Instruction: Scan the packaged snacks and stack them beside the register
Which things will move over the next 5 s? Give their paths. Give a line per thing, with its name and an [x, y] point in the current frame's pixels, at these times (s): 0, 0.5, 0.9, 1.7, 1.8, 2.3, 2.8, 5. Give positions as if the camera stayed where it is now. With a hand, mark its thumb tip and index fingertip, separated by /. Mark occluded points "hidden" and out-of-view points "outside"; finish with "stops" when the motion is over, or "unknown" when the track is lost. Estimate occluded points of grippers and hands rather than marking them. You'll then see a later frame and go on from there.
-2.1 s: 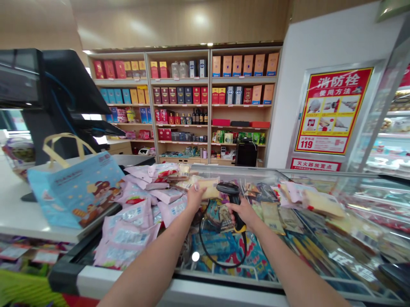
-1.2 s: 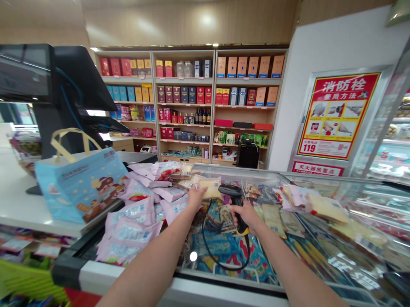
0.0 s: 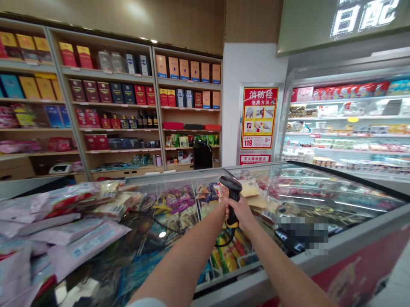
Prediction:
black and yellow barcode scanner: [233, 197] [223, 202] [197, 204] [175, 216] [173, 217] [168, 223] [167, 225] [212, 198]
clear-wrapped yellow toast: [215, 202] [253, 218] stops
pink strawberry snack packet: [86, 245] [86, 245] [86, 245] [106, 248] [116, 225] [142, 205] [143, 206] [228, 187]
right hand: [222, 197]/[228, 197] [213, 204]/[218, 200] [186, 208]/[193, 205] [163, 221]/[172, 219] [161, 222]/[170, 219] [156, 231]/[165, 229] [157, 234]/[163, 231] [201, 200]/[205, 197]

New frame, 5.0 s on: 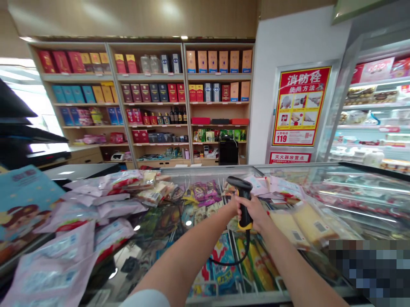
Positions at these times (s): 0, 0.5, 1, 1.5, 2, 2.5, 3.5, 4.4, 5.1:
black and yellow barcode scanner: [244, 198] [210, 198] [200, 210] [201, 209] [196, 211] [197, 213] [256, 201] [204, 202] [201, 214]
clear-wrapped yellow toast: hidden [164, 192] [166, 192] [176, 206] [168, 184] [170, 185] hidden [264, 197] [264, 197]
pink strawberry snack packet: hidden hidden hidden hidden [148, 222] [148, 222] [148, 222] [145, 227] [160, 195]
right hand: [232, 198]/[236, 196] [198, 199]/[205, 200] [188, 214]/[197, 217] [189, 213]/[198, 215] [184, 218]/[194, 213] [185, 218]/[193, 215] [243, 202]/[248, 200] [193, 204]/[200, 205] [189, 219]/[198, 222]

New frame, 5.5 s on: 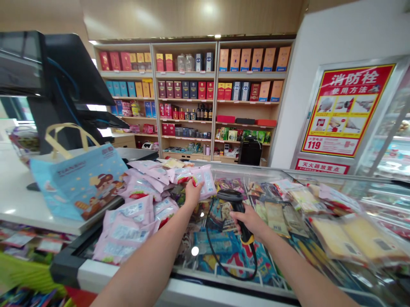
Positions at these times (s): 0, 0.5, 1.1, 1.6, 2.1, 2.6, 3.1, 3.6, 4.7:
black and yellow barcode scanner: [238, 210] [237, 209] [275, 200] [331, 209] [311, 206] [245, 192] [246, 197] [244, 199] [237, 203]
pink strawberry snack packet: [204, 182] [205, 182] [248, 182] [296, 183] [317, 202] stops
pink strawberry snack packet: [181, 176] [181, 176] [181, 176] [181, 176] [181, 176] [181, 173] [200, 204] hidden [212, 190]
left hand: [202, 183]/[199, 181] [203, 183]/[200, 181] [245, 184]/[243, 179] [308, 192]/[304, 193] unknown
right hand: [229, 214]/[232, 212] [228, 214]/[232, 211] [263, 199]/[267, 200] [314, 203]/[322, 209] [296, 202]/[302, 206] [235, 193]/[242, 192] [236, 200]/[242, 200] [234, 203]/[240, 202] [228, 210]/[230, 205]

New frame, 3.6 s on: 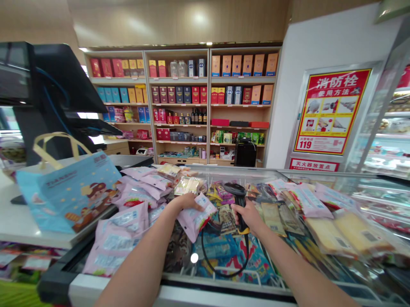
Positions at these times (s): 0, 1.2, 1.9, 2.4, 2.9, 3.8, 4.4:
black and yellow barcode scanner: [240, 201] [233, 205] [273, 191] [288, 191] [285, 196] [229, 207] [226, 210]
pink strawberry snack packet: hidden [208, 194] [253, 188] [272, 186] [270, 192] stops
clear-wrapped yellow toast: [188, 185] [188, 185] [188, 185] [188, 185] [188, 185] [193, 186] [197, 186]
right hand: [230, 206]/[236, 205] [224, 213]/[226, 208] [263, 190]/[268, 191] [278, 190]/[283, 190] [273, 195]/[278, 195] [219, 209]/[224, 210] [217, 214]/[222, 213]

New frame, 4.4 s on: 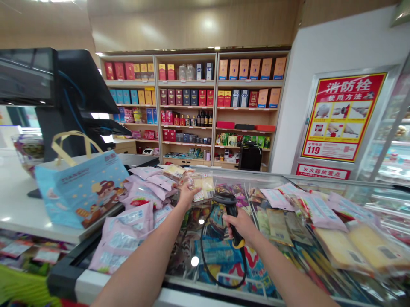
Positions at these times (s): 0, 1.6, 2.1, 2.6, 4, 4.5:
black and yellow barcode scanner: [231, 213] [282, 202] [296, 201] [296, 203] [249, 204] [245, 209]
clear-wrapped yellow toast: [202, 188] [262, 184] [274, 189] [285, 193] stops
clear-wrapped yellow toast: hidden [198, 184] [198, 184] [198, 184] [198, 186] [216, 194]
left hand: [205, 187]/[198, 184] [252, 184]/[249, 184] unknown
right hand: [222, 217]/[226, 216] [270, 200]/[274, 200] [285, 199]/[289, 200] [285, 201]/[290, 202] [238, 205]/[244, 205] [235, 211]/[240, 211]

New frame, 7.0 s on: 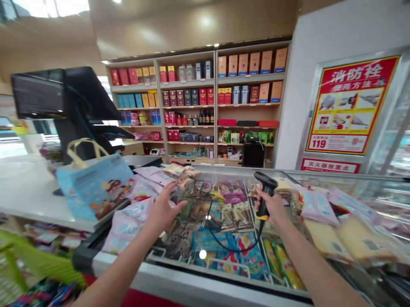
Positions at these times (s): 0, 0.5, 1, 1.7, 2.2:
black and yellow barcode scanner: [266, 191] [229, 200] [227, 202] [232, 199] [232, 197]
pink strawberry snack packet: [126, 228] [131, 232] [161, 215] [196, 195] [204, 188]
left hand: [185, 202]/[178, 186] [127, 239]/[118, 232] unknown
right hand: [255, 189]/[261, 192] [218, 202]/[225, 203] [217, 205]/[223, 207] [222, 198]/[229, 199] [221, 199]/[229, 200]

